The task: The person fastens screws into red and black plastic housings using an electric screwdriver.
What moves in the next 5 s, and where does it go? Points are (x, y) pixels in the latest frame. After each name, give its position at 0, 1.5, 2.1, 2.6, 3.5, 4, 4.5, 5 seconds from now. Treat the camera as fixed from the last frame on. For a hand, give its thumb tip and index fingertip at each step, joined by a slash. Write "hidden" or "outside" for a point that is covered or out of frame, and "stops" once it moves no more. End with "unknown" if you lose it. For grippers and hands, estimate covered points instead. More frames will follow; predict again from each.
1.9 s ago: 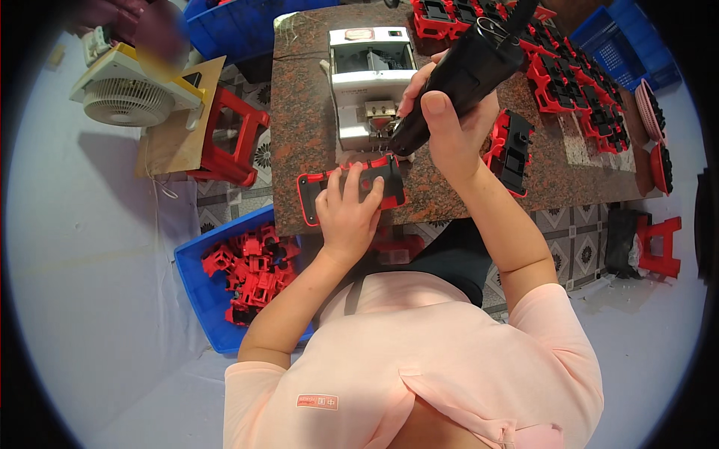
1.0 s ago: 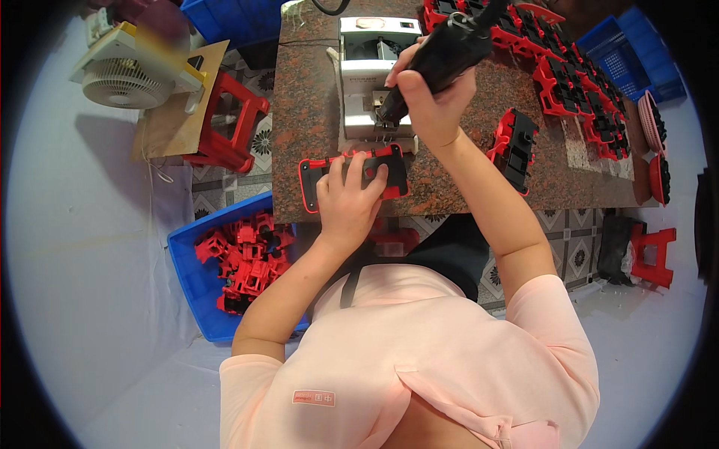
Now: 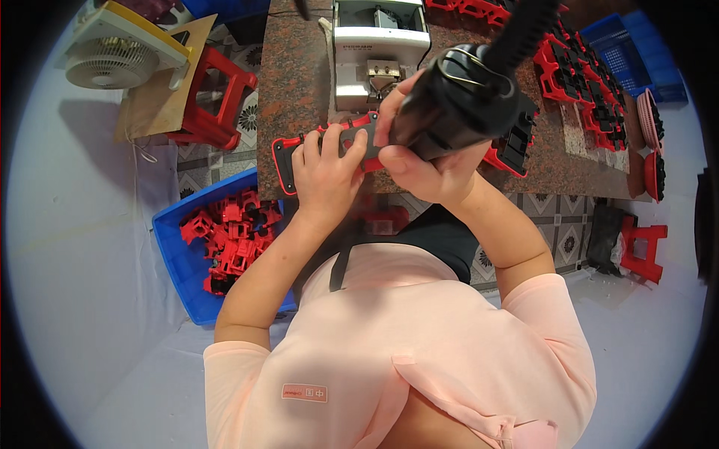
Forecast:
black electric screwdriver: (452, 110) (550, 65) (426, 24) (428, 45) (395, 47) (444, 31) (423, 61) (374, 94)
red and black plastic housing: (512, 139) (490, 185) (377, 149) (399, 163) (394, 157) (384, 153) stops
left hand: (352, 163)/(363, 133) (468, 185)/(455, 158) (387, 170)/(386, 122) (405, 161)/(412, 137) (412, 159)/(415, 140) (400, 165)/(414, 128) (419, 159)/(424, 128) (422, 169)/(422, 134)
right hand: (375, 148)/(406, 73) (526, 51)/(533, 31) (373, 33)/(409, 3) (386, 34)/(395, 11) (319, 93)/(349, 30) (407, 25)/(425, 8) (395, 59)/(392, 22) (302, 165)/(320, 71)

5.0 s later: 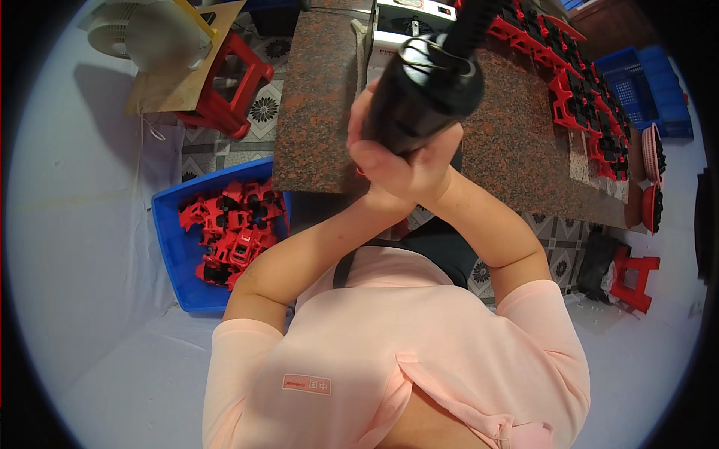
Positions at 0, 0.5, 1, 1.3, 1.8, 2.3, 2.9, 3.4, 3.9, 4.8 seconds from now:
black electric screwdriver: (420, 99) (498, 45) (473, 44) (518, 71) (495, 71) (499, 77) (488, 74) (467, 60) (468, 47) (500, 109)
red and black plastic housing: (400, 154) (396, 155) (357, 155) (357, 156) (357, 156) (357, 161) (356, 160) (358, 161) (360, 158) (348, 153)
left hand: (436, 178)/(439, 145) (411, 177)/(428, 142) (381, 172)/(387, 134) (379, 174)/(388, 134) (378, 175)/(397, 137) (408, 176)/(397, 131) (405, 179)/(402, 134) (408, 178)/(402, 135) (389, 182)/(392, 130) (379, 173)/(379, 123)
right hand: (342, 155)/(372, 68) (460, 35)/(468, 19) (446, 22)/(463, 21) (474, 64)/(493, 41) (444, 72)/(476, 30) (438, 85)/(476, 41) (424, 88)/(460, 45) (402, 79)/(444, 37) (414, 42)/(446, 26) (440, 128)/(461, 73)

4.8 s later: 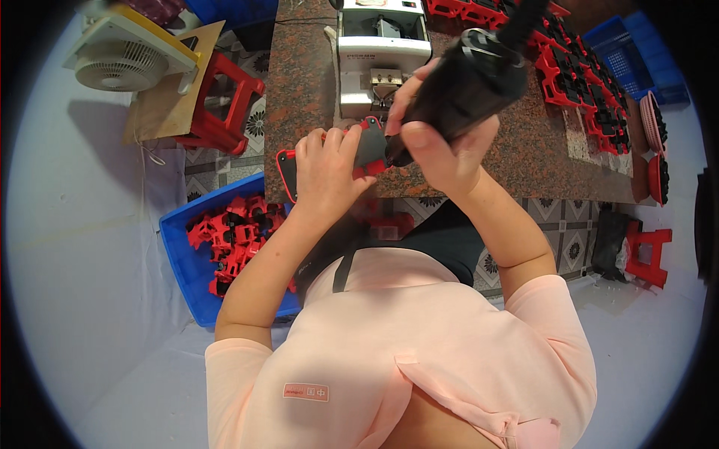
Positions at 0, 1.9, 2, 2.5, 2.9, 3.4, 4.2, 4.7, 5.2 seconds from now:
black electric screwdriver: (461, 95) (638, 183) (645, 171) (644, 191) (520, 53) (411, 36) (419, 22) (420, 30) (406, 48)
red and black plastic housing: (558, 77) (535, 102) (511, 112) (472, 123) (420, 162) (407, 162) (393, 163) stops
red and black plastic housing: (583, 81) (555, 117) (534, 126) (531, 139) stops
left hand: (367, 176)/(358, 127) (533, 129)/(544, 118) (502, 154)/(517, 138) (457, 164)/(488, 154) (402, 173)/(430, 144) (414, 184)/(429, 149) (416, 190)/(427, 161) (419, 188)/(429, 156) (421, 180)/(430, 157)
right hand: (397, 127)/(417, 65) (637, 179)/(635, 162) (651, 177)/(644, 146) (638, 189)/(644, 152) (483, 43)/(501, 20) (356, 50)/(392, 20) (371, 24)/(402, 2) (368, 34)/(399, 9) (361, 63)/(373, 24)

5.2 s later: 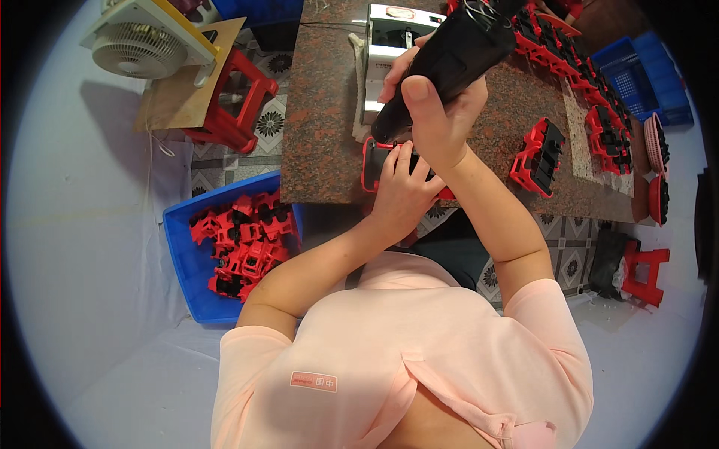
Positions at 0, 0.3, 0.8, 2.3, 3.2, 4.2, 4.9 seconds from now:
black electric screwdriver: (446, 65) (437, 66) (452, 57) (451, 111) (521, 50) (464, 56) (462, 47)
left hand: (435, 190)/(445, 168) (433, 187)/(441, 171) (429, 190)/(446, 168) (450, 174)/(454, 159) (421, 191)/(441, 163) stops
right hand: (408, 75)/(415, 39) (384, 83)/(402, 45) (428, 64)/(428, 29) (421, 138)/(415, 76) (465, 35)/(500, 18) (428, 49)/(450, 35) (429, 27)/(451, 22)

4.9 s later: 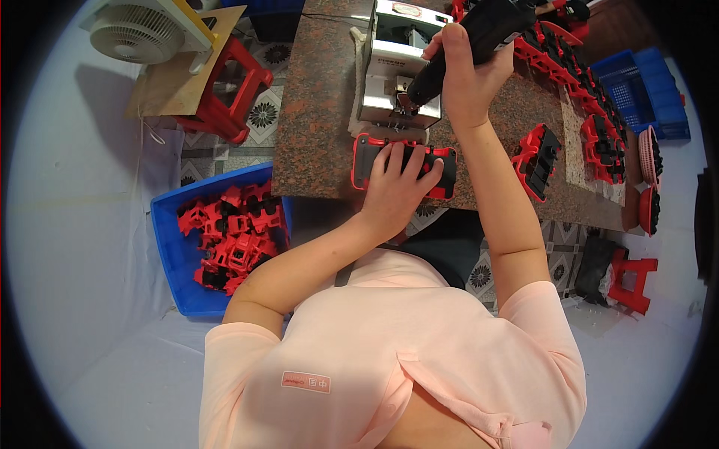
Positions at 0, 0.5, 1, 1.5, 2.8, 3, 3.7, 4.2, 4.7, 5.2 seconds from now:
black electric screwdriver: (470, 47) (460, 56) (453, 99) (440, 125) (476, 66) (486, 63) (493, 62) (505, 74) (516, 85) (508, 86)
red and black plastic housing: (403, 167) (401, 166) (399, 166) (399, 164) (366, 169) stops
right hand: (439, 25)/(460, 22) (415, 48)/(449, 33) (448, 105)/(427, 53) (381, 189)/(396, 83) (442, 59)/(459, 37) (454, 56)/(471, 36) (482, 33)/(484, 34) unknown

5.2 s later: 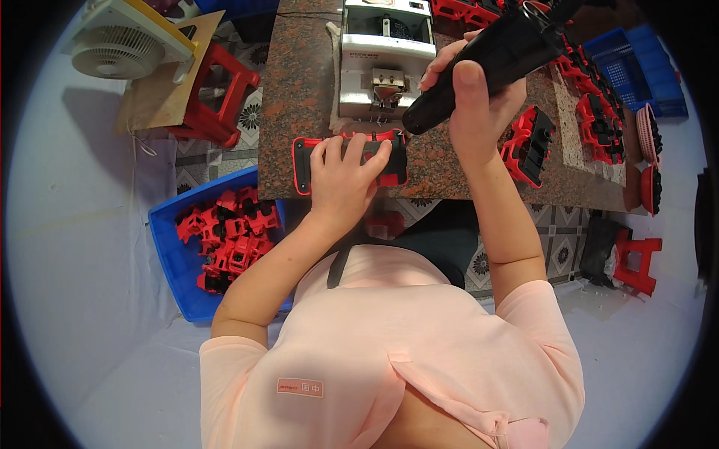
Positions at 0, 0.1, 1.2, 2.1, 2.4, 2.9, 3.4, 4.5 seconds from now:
black electric screwdriver: (485, 67) (479, 71) (417, 31) (472, 73) (471, 105) (478, 130) (496, 145) (483, 153)
red and black plastic housing: (349, 163) (351, 162) (325, 165) (327, 161) (327, 159) (326, 160) hidden (327, 160)
left hand: (367, 182)/(387, 144) (368, 181)/(387, 144) (345, 181)/(357, 141) (348, 177)/(358, 136) stops
right hand: (462, 59)/(465, 34) (436, 73)/(452, 41) (400, 5)/(416, 4) (461, 54)/(445, 44) (448, 123)/(445, 62) (478, 160)/(468, 78) (521, 178)/(502, 93) (458, 202)/(467, 99)

